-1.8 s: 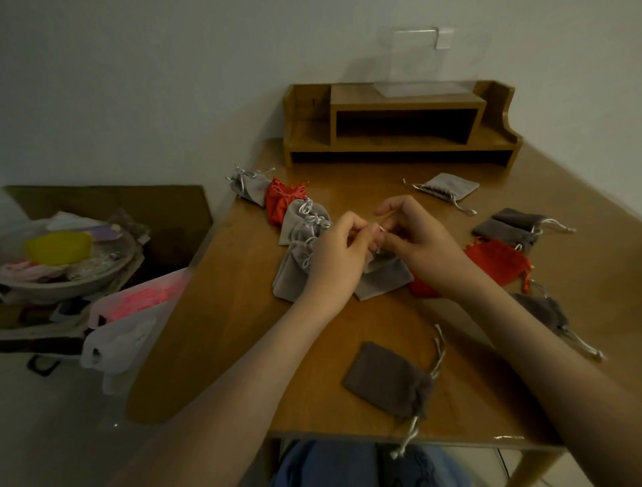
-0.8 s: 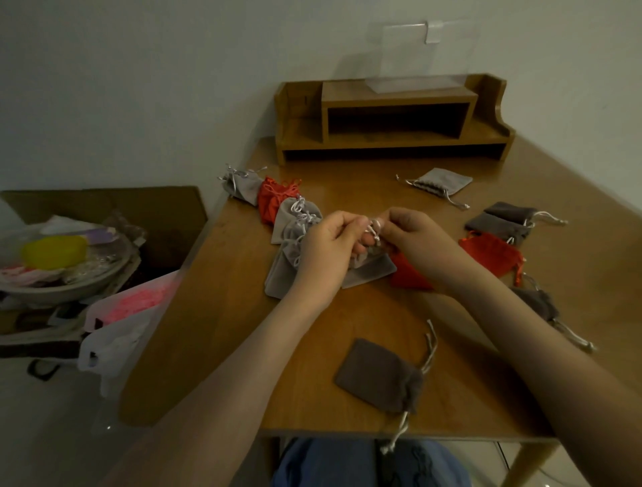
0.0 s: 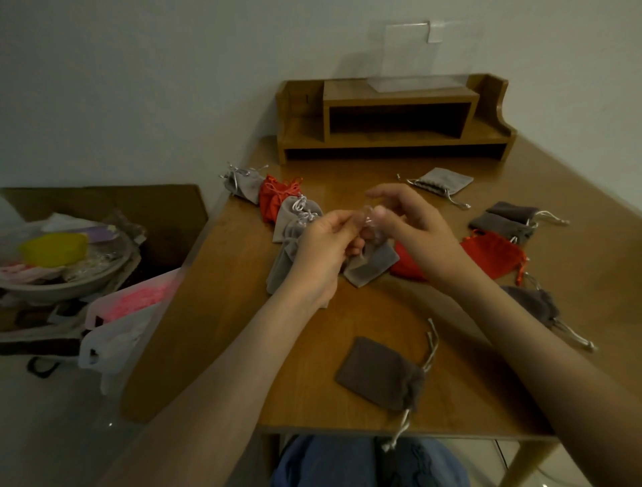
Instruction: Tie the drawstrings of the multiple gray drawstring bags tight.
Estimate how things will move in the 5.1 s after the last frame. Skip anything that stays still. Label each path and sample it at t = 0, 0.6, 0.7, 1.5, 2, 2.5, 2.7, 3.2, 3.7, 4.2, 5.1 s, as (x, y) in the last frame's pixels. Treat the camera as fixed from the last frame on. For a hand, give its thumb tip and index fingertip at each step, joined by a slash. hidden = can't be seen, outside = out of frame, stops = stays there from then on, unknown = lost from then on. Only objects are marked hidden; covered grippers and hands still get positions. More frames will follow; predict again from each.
light gray drawstring bag: (370, 263) (371, 265) (378, 269) (370, 277) (392, 262) (384, 259) (388, 258) (383, 270) (376, 268) (375, 264) (390, 274)
left hand: (360, 215)/(370, 215) (366, 219)/(371, 223) (366, 221)/(368, 219) (365, 215)/(361, 211) (364, 215)/(367, 219) (358, 200)/(365, 209) (358, 201)/(369, 213) (355, 210)/(365, 222) (364, 215)/(376, 229) (355, 211)/(370, 221) (362, 218)/(370, 223)
right hand: (369, 213)/(364, 194) (369, 235)/(370, 222) (371, 235)/(375, 217) (376, 242)/(376, 242) (390, 210)/(393, 224) (387, 209)/(395, 231) (384, 208)/(383, 230) (381, 218)/(371, 227) (369, 228)/(372, 211) (364, 228)/(366, 222) (372, 218)/(372, 221)

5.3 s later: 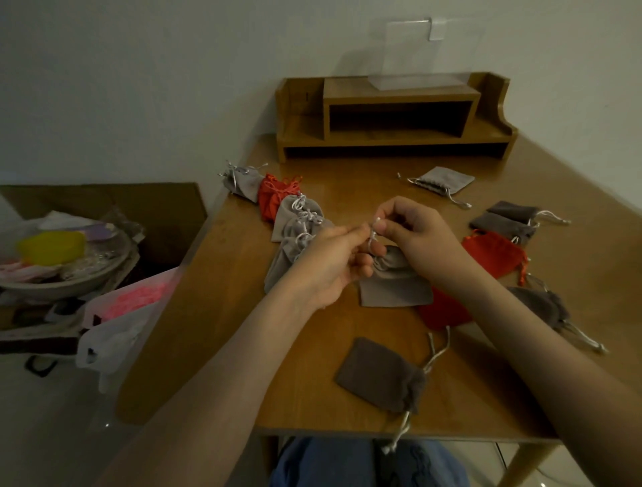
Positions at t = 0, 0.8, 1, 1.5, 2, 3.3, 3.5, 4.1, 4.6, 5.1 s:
light gray drawstring bag: (394, 281) (365, 274) (364, 275) (381, 274) (391, 278) (362, 276) (365, 275) (381, 258) (388, 248) (324, 311)
left hand: (369, 226)/(380, 231) (363, 214)/(370, 218) (361, 210)/(369, 212) (374, 212)/(386, 210) (383, 230)/(384, 226) (376, 226)/(371, 219) (371, 220)/(367, 207) (362, 213)/(363, 216) (383, 228)/(366, 218) (338, 267)/(310, 276)
right hand: (373, 222)/(372, 223) (370, 232)/(361, 232) (361, 233)/(359, 237) (376, 227)/(366, 231) (379, 234)/(378, 236) (377, 228)/(368, 232) (372, 225)/(372, 233) (386, 215)/(386, 220) (393, 203)/(390, 209) (370, 246)/(360, 234)

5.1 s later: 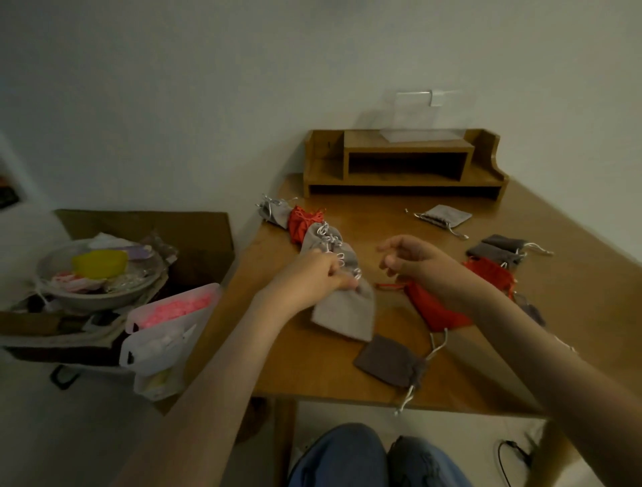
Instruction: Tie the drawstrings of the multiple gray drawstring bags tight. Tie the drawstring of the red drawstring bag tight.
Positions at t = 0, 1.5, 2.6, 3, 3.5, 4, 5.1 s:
light gray drawstring bag: (346, 308) (315, 288) stops
red drawstring bag: (438, 307) (391, 281) (381, 279) (396, 284) (412, 297) stops
left hand: (357, 276)/(334, 283) (369, 238)/(378, 240) (359, 223)/(375, 225) (380, 253)/(389, 248) (385, 258)/(396, 258) (394, 274)/(406, 261) (382, 243)/(390, 264)
right hand: (383, 260)/(375, 251) (398, 254)/(391, 254) (429, 253)/(415, 247) (414, 245)/(396, 237) (405, 238)/(397, 248) (389, 258)/(388, 261) (390, 251)/(386, 247)

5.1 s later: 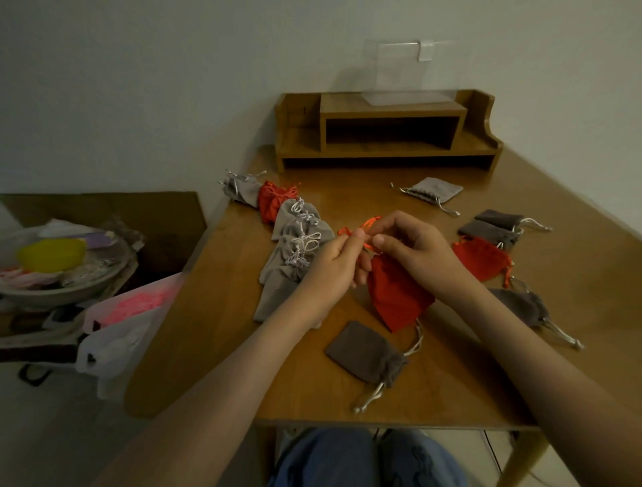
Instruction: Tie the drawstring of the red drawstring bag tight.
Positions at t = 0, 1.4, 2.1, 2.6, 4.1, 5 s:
red drawstring bag: (398, 292) (387, 291) (385, 292) (384, 289) (371, 295) (378, 292)
left hand: (363, 228)/(373, 254) (371, 246)/(375, 244) (359, 238)/(353, 240) (362, 239)/(358, 245) (358, 225)/(356, 222) (371, 245)/(372, 249)
right hand: (372, 238)/(368, 233) (376, 250)/(372, 253) (368, 244)/(362, 255) (377, 241)/(380, 242) (363, 249)/(363, 251) (372, 242)/(369, 233)

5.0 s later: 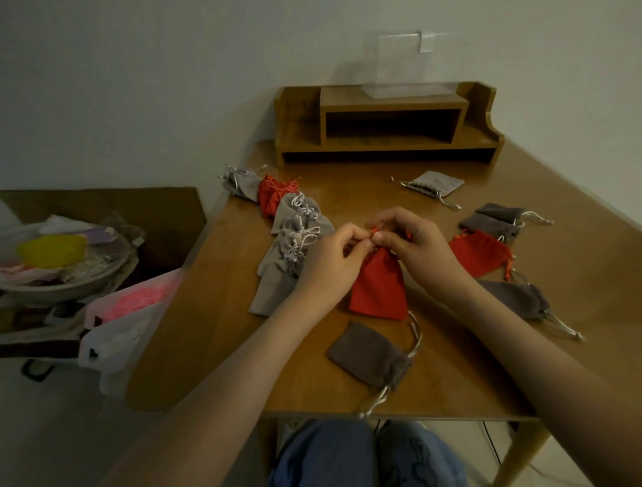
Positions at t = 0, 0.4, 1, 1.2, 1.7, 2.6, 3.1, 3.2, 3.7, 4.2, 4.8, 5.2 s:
red drawstring bag: (379, 285) (384, 283) (377, 270) (371, 274) (365, 290) (367, 283) (378, 287) (379, 286) (384, 280) (387, 280) (384, 282) (383, 286)
left hand: (372, 238)/(373, 242) (375, 242)/(383, 247) (368, 226)/(380, 224) (360, 223)/(374, 226) (359, 226)/(375, 229) (340, 225)/(347, 227) (353, 230)/(363, 237) (351, 231)/(363, 241) (367, 230)/(368, 242) (362, 227)/(367, 235) stops
right hand: (372, 235)/(369, 226) (372, 231)/(378, 231) (374, 229)/(365, 236) (367, 238)/(370, 249) (380, 221)/(391, 253) (385, 243)/(378, 246) (370, 238)/(361, 239) (366, 244)/(359, 240) (368, 241)/(366, 232) (371, 233)/(367, 229) (372, 235)/(372, 239) (361, 237)/(364, 238)

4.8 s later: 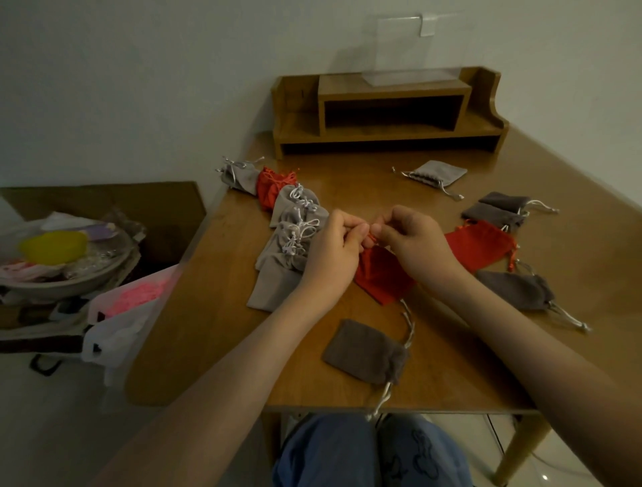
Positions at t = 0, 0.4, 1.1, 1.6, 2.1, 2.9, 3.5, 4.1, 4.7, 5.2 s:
red drawstring bag: (384, 274) (383, 278) (359, 274) (384, 280) (377, 278) (361, 276) (366, 264) (362, 268) (360, 264) (370, 239)
red drawstring bag: (480, 245) (480, 245) (480, 245) (480, 245) (480, 245) (480, 245) (480, 245) (480, 245) (458, 236) (413, 236)
left hand: (364, 223)/(365, 226) (361, 224)/(370, 228) (367, 212)/(374, 218) (376, 234)/(376, 228) (366, 235)/(366, 234) (373, 226)/(360, 201) (351, 218)/(351, 222) (342, 223)/(344, 227) (349, 214)/(343, 219) (369, 250)/(369, 251)
right hand: (372, 227)/(372, 231) (361, 228)/(364, 230) (367, 231)/(363, 242) (372, 236)/(359, 241) (367, 240)/(367, 251) (370, 230)/(368, 239) (376, 223)/(375, 233) (379, 226)/(378, 228) (403, 240)/(397, 234) (412, 232)/(430, 217)

